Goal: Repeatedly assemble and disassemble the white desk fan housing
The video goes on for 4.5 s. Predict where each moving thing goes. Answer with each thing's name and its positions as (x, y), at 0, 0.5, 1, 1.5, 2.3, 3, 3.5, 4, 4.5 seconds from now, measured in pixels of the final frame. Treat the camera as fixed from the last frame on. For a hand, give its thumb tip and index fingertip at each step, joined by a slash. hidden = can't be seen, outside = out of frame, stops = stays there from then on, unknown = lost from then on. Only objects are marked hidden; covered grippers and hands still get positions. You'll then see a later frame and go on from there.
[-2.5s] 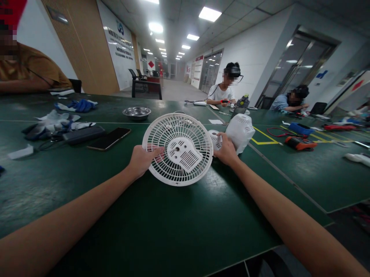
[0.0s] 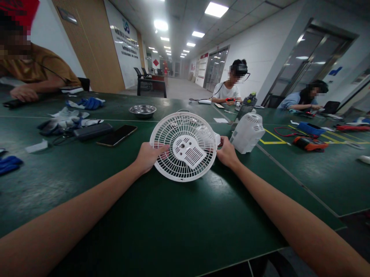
white fan grille with motor: (183, 146) (184, 147) (187, 142) (181, 157) (179, 163) stops
white vented motor cover: (212, 140) (206, 136) (206, 136) (206, 136) (206, 136) (206, 136) (206, 136) (206, 138) (201, 132)
left hand: (169, 147)/(168, 146) (169, 147)/(168, 147) (167, 141)/(167, 141) (155, 132)/(167, 143) (164, 145)/(169, 146) stops
right hand: (208, 148)/(216, 139) (211, 141)/(213, 139) (206, 144)/(196, 143) (198, 154)/(203, 138) (199, 146)/(196, 151) (198, 151)/(198, 147) (201, 144)/(200, 153) (207, 148)/(212, 131) (214, 136)/(209, 133)

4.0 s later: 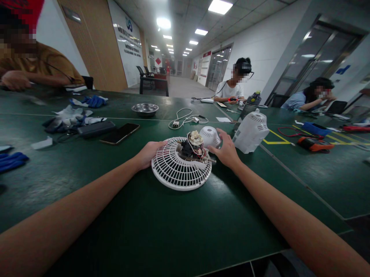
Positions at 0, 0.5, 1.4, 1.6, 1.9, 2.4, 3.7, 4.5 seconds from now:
white fan grille with motor: (182, 162) (182, 162) (181, 172) (181, 173) (180, 176) (180, 176) (184, 169) (185, 170)
white vented motor cover: (209, 137) (204, 131) (193, 148) (194, 148) (193, 149) (193, 150) stops
left hand: (167, 144)/(171, 145) (168, 144)/(171, 145) (183, 161)/(184, 146) (184, 159)/(182, 149) (185, 161)/(181, 150) (183, 165)/(185, 148) (191, 173)/(186, 130) (187, 170)/(184, 130)
right hand: (209, 147)/(215, 130) (217, 135)/(211, 132) (199, 165)/(200, 132) (199, 163)/(202, 130) (199, 165)/(201, 132) (198, 167)/(200, 130) (204, 171)/(197, 137) (205, 169)/(199, 133)

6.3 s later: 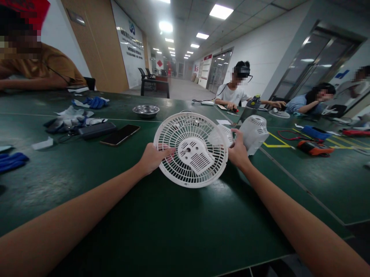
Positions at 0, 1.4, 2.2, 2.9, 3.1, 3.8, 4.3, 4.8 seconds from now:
white fan grille with motor: (191, 150) (186, 147) (186, 148) (186, 148) (186, 147) (186, 147) (188, 144) (184, 157)
stack of white motor covers: (254, 134) (233, 130) (252, 131) (249, 136) stops
white vented motor cover: (221, 138) hidden hidden (269, 116) (243, 120) (212, 142) (212, 140) (212, 138)
left hand: (176, 150)/(173, 151) (172, 149)/(169, 149) (171, 149)/(170, 148) (172, 148)/(170, 149) (172, 148)/(170, 148) (171, 147)/(169, 149) (169, 144)/(169, 143) (159, 135)/(167, 147)
right hand: (220, 145)/(229, 132) (224, 141)/(238, 134) (252, 132)/(267, 126) (259, 129)/(283, 121) (237, 134)/(254, 123) (218, 141)/(216, 141) (209, 146)/(200, 146) (203, 156)/(207, 149)

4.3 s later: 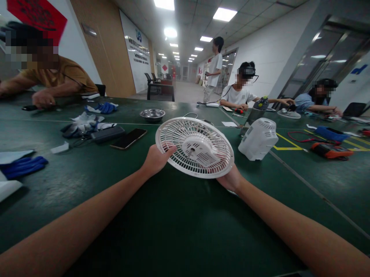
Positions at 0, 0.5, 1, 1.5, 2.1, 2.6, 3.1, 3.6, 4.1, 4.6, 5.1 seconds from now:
white fan grille with motor: (195, 148) (191, 161) (188, 167) (188, 168) (187, 171) (187, 179) (187, 178) (187, 178) (189, 175) (193, 172) (192, 172)
white vented motor cover: (219, 144) (219, 142) (219, 142) (218, 144) (200, 149) (199, 154) (199, 154) (196, 154) (200, 154) (198, 155) (198, 157)
left hand: (176, 148)/(175, 147) (165, 139)/(174, 150) (175, 147)/(176, 152) (175, 149)/(174, 152) (175, 150)/(180, 142) (189, 166)/(190, 152) (189, 167)/(187, 153) (188, 170)/(189, 150) (189, 163)/(190, 148) (196, 178)/(193, 135) (194, 179)/(192, 138)
right hand: (216, 151)/(206, 151) (210, 160)/(213, 153) (209, 168)/(209, 154) (217, 154)/(226, 137) (206, 165)/(212, 138) (207, 169)/(208, 139) (207, 171)/(207, 138) (203, 171)/(204, 138) (203, 180)/(208, 137) (206, 175)/(204, 141) (202, 178)/(203, 142)

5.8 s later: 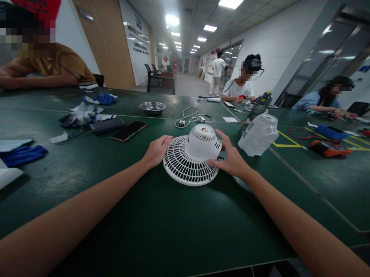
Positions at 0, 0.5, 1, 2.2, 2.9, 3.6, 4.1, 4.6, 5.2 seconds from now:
white fan grille with motor: (191, 161) (196, 144) (197, 148) (190, 144) (190, 144) (191, 144) (191, 145) (191, 144) (194, 143)
stack of white motor covers: (258, 135) (258, 135) (258, 135) (268, 120) (261, 127) (263, 130) (261, 131) stops
white vented motor cover: (204, 143) (211, 151) (219, 150) (232, 142) hidden hidden hidden hidden hidden
white vented motor cover with QR label: hidden hidden hidden (279, 114) (268, 116) (270, 119) (240, 120) (216, 140) (216, 138)
left hand: (172, 137)/(174, 139) (173, 138)/(177, 140) (179, 145)/(179, 146) (176, 144)/(175, 143) (175, 144)/(175, 143) (175, 144)/(175, 143) (175, 144)/(175, 144) (175, 143)/(175, 143) (175, 139)/(173, 141)
right hand: (209, 161)/(216, 129) (219, 143)/(203, 143) (225, 139)/(224, 128) (256, 130)/(282, 124) (255, 132)/(276, 125) (263, 129)/(281, 122) (238, 136)/(256, 121) (216, 149)/(223, 140) (213, 145)/(203, 145)

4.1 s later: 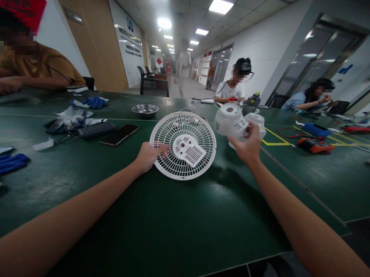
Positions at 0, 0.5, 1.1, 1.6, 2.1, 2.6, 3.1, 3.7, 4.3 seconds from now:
white fan grille with motor: (183, 146) (184, 146) (186, 145) (184, 158) (180, 164) (180, 165) (180, 165) (178, 175) (178, 179)
white vented motor cover with QR label: (231, 121) (209, 141) (208, 139) (206, 137) (206, 137) (208, 139) (199, 134) (190, 149) (190, 152)
left hand: (168, 146)/(168, 146) (168, 145)/(167, 146) (167, 141)/(165, 143) (158, 134)/(170, 145) (169, 146)/(171, 148) (169, 146)/(171, 148) (169, 145)/(171, 138) (181, 165)/(182, 149) (181, 167)/(184, 152)
right hand: (229, 137)/(245, 121) (209, 150)/(215, 141) (204, 146)/(195, 147) (203, 154)/(205, 141) (204, 156)/(207, 139) (211, 148)/(218, 135) (209, 145)/(210, 133) (198, 165)/(200, 136) (195, 168)/(196, 137)

